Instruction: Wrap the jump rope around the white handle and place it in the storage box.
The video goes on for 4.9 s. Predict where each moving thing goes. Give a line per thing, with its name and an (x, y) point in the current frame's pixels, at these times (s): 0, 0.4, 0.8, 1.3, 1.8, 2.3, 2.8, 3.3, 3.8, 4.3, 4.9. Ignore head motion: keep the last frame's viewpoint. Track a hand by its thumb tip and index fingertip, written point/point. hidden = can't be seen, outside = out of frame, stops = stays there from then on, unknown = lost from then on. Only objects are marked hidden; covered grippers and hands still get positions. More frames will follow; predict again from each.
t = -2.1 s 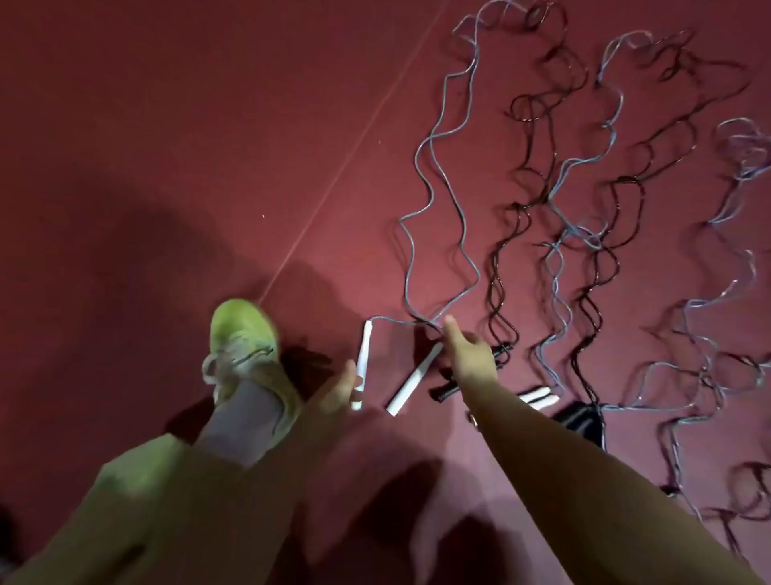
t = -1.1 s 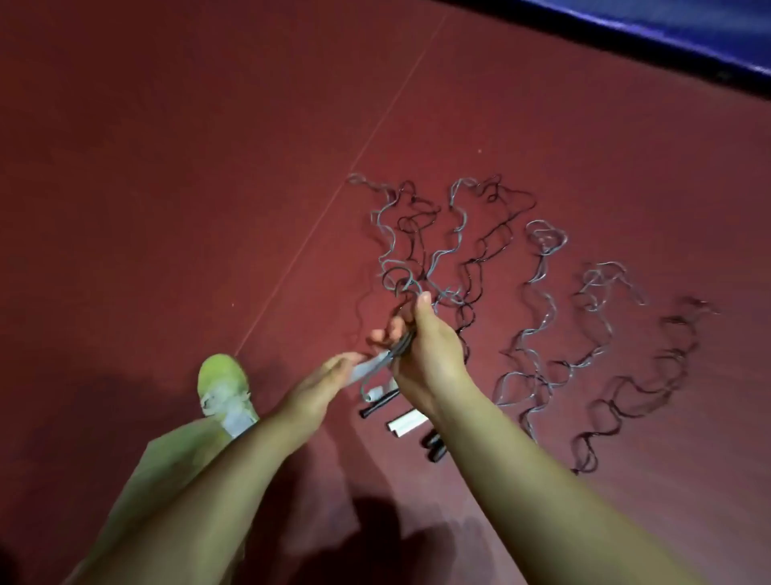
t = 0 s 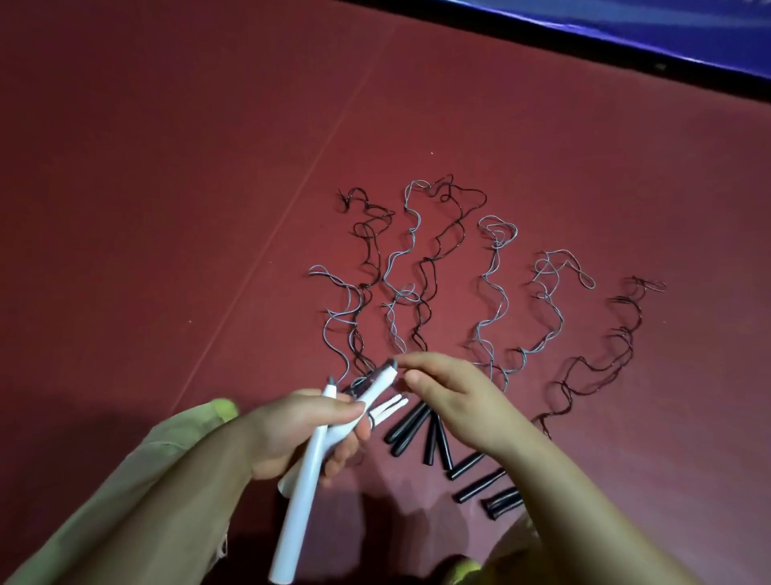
gray jump rope with white handles: (328, 434) (321, 468) (313, 467) (303, 467) (271, 402) (309, 462) (294, 409) (300, 413) (300, 415) (313, 448) (300, 414)
left hand: (366, 414)/(368, 439) (371, 449)/(370, 470) unknown
right hand: (403, 373)/(384, 364) (365, 412)/(371, 414) unknown

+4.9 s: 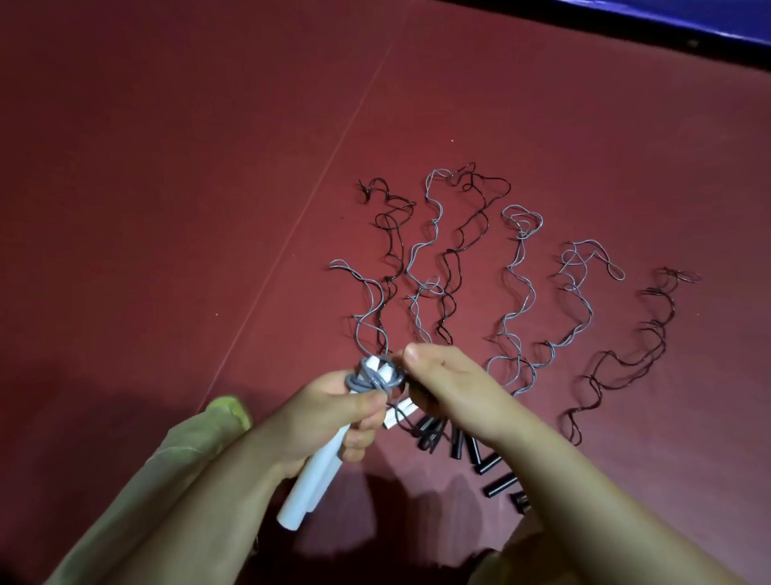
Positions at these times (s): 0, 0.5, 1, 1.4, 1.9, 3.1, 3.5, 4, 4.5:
gray jump rope with white handles: (353, 414) (354, 420) (378, 394) (383, 399) (396, 381) (410, 381) (405, 368) (408, 374) (404, 374)
left hand: (393, 402)/(378, 398) (390, 427)/(398, 381) (411, 419)/(390, 409) (410, 426)/(382, 416) (383, 358)/(387, 413) (392, 363)/(416, 420) (386, 365)/(377, 407) (404, 393)/(381, 385) (385, 362)/(407, 429)
right hand: (398, 347)/(410, 391) (385, 362)/(410, 400) (413, 331)/(391, 388) (394, 346)/(414, 389) (412, 349)/(418, 411) (438, 336)/(435, 390) (437, 339)/(432, 399) (433, 344)/(432, 394) (429, 345)/(430, 383)

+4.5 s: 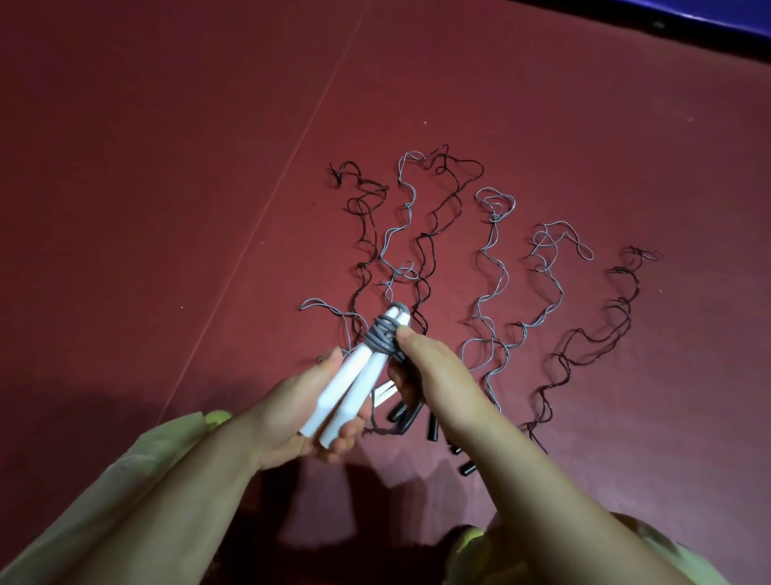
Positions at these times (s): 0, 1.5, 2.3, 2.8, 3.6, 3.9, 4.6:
gray jump rope with white handles: (366, 361) (363, 369) (361, 359) (367, 381) (363, 347) (359, 354) (372, 364)
left hand: (346, 348)/(371, 416) (352, 356)/(374, 421) (357, 373)/(330, 385) (374, 362)/(394, 397) (348, 351)/(340, 385) (354, 366)/(335, 366) (383, 405)/(390, 365)
right hand: (391, 329)/(393, 368) (388, 325)/(385, 379) (388, 327)/(379, 381) (386, 341)/(406, 389) (389, 331)/(388, 391) (384, 320)/(387, 382) (394, 350)/(404, 377)

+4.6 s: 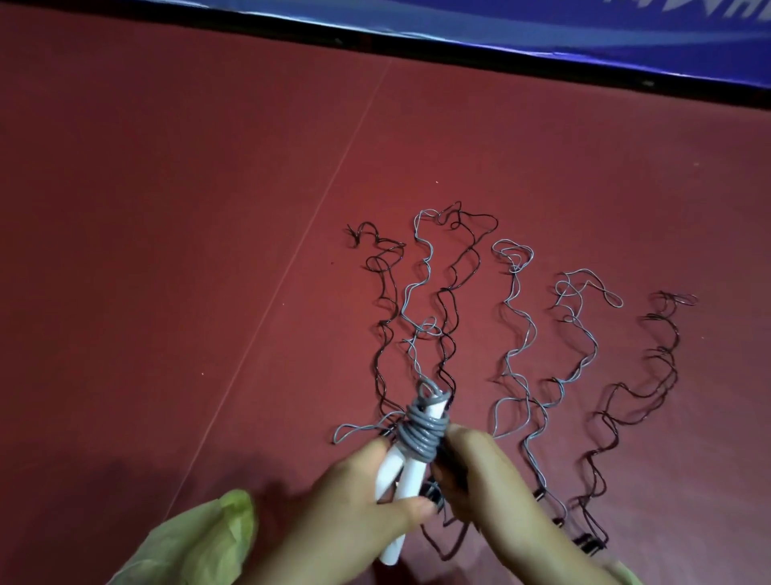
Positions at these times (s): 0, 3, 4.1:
gray jump rope with white handles: (414, 451) (406, 435) (416, 447)
left hand: (431, 503)/(436, 453) (406, 447)/(381, 474) (394, 436)/(424, 524)
right hand: (436, 431)/(453, 468) (416, 417)/(414, 480) (429, 412)/(438, 490)

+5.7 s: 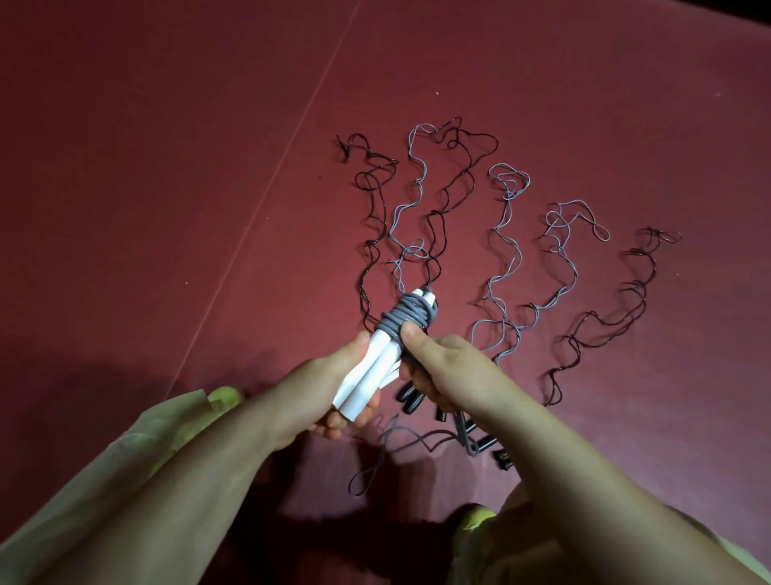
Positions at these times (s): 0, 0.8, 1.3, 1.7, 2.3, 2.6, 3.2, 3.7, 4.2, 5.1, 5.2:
gray jump rope with white handles: (388, 343) (397, 343) (399, 341) (388, 343) (401, 346) (409, 339) (395, 341) (393, 344) (399, 345) (395, 346) (393, 349)
left hand: (376, 332)/(381, 398) (404, 384)/(365, 381) (367, 338)/(392, 413) (370, 346)/(381, 403) (389, 365)/(361, 370) (378, 330)/(403, 381) (362, 331)/(383, 391) (378, 336)/(374, 388) (399, 380)/(368, 369) (369, 333)/(392, 380) (373, 335)/(385, 394)
right hand: (400, 318)/(406, 374) (399, 319)/(414, 363) (407, 316)/(398, 370) (404, 326)/(391, 378) (397, 318)/(408, 379) (411, 315)/(428, 359) (408, 314)/(408, 377) (409, 320)/(392, 389) (392, 325)/(400, 373) (395, 332)/(388, 373) (394, 333)/(396, 391)

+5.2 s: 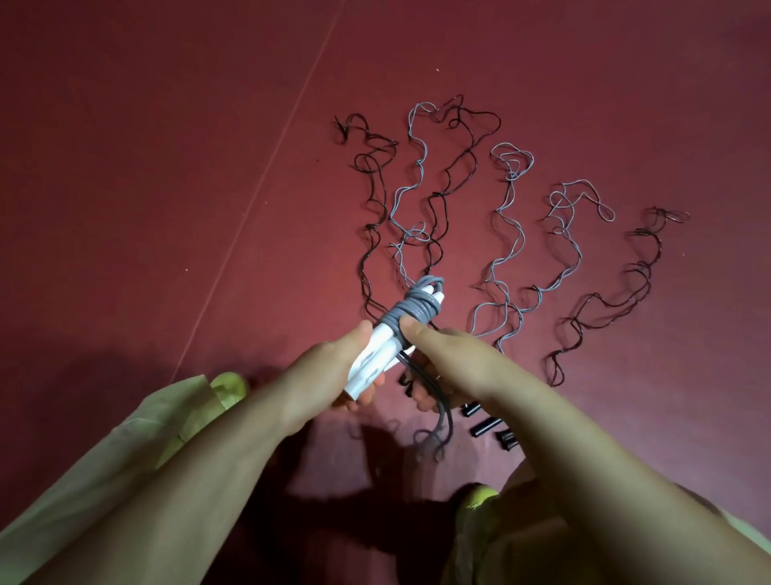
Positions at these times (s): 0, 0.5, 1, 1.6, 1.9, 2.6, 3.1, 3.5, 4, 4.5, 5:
gray jump rope with white handles: (395, 330) (401, 327) (407, 331) (370, 313) (375, 313) (403, 325) (394, 319) (390, 322) (366, 296) (389, 317) (401, 331)
left hand: (374, 317)/(387, 376) (381, 330)/(360, 361) (381, 320)/(402, 370) (348, 304)/(371, 351) (355, 311)/(350, 360) (399, 354)/(370, 347) (366, 308)/(390, 376) (361, 312)/(382, 373) (336, 290)/(365, 338) (359, 326)/(341, 357) (390, 363)/(347, 362)
right hand: (395, 315)/(398, 372) (401, 304)/(399, 368) (407, 313)/(429, 342) (399, 308)/(390, 373) (406, 304)/(400, 366) (414, 301)/(423, 355) (411, 293)/(406, 350) (407, 308)/(398, 369) (394, 317)/(429, 359) (396, 308)/(398, 361) (406, 301)/(412, 349)

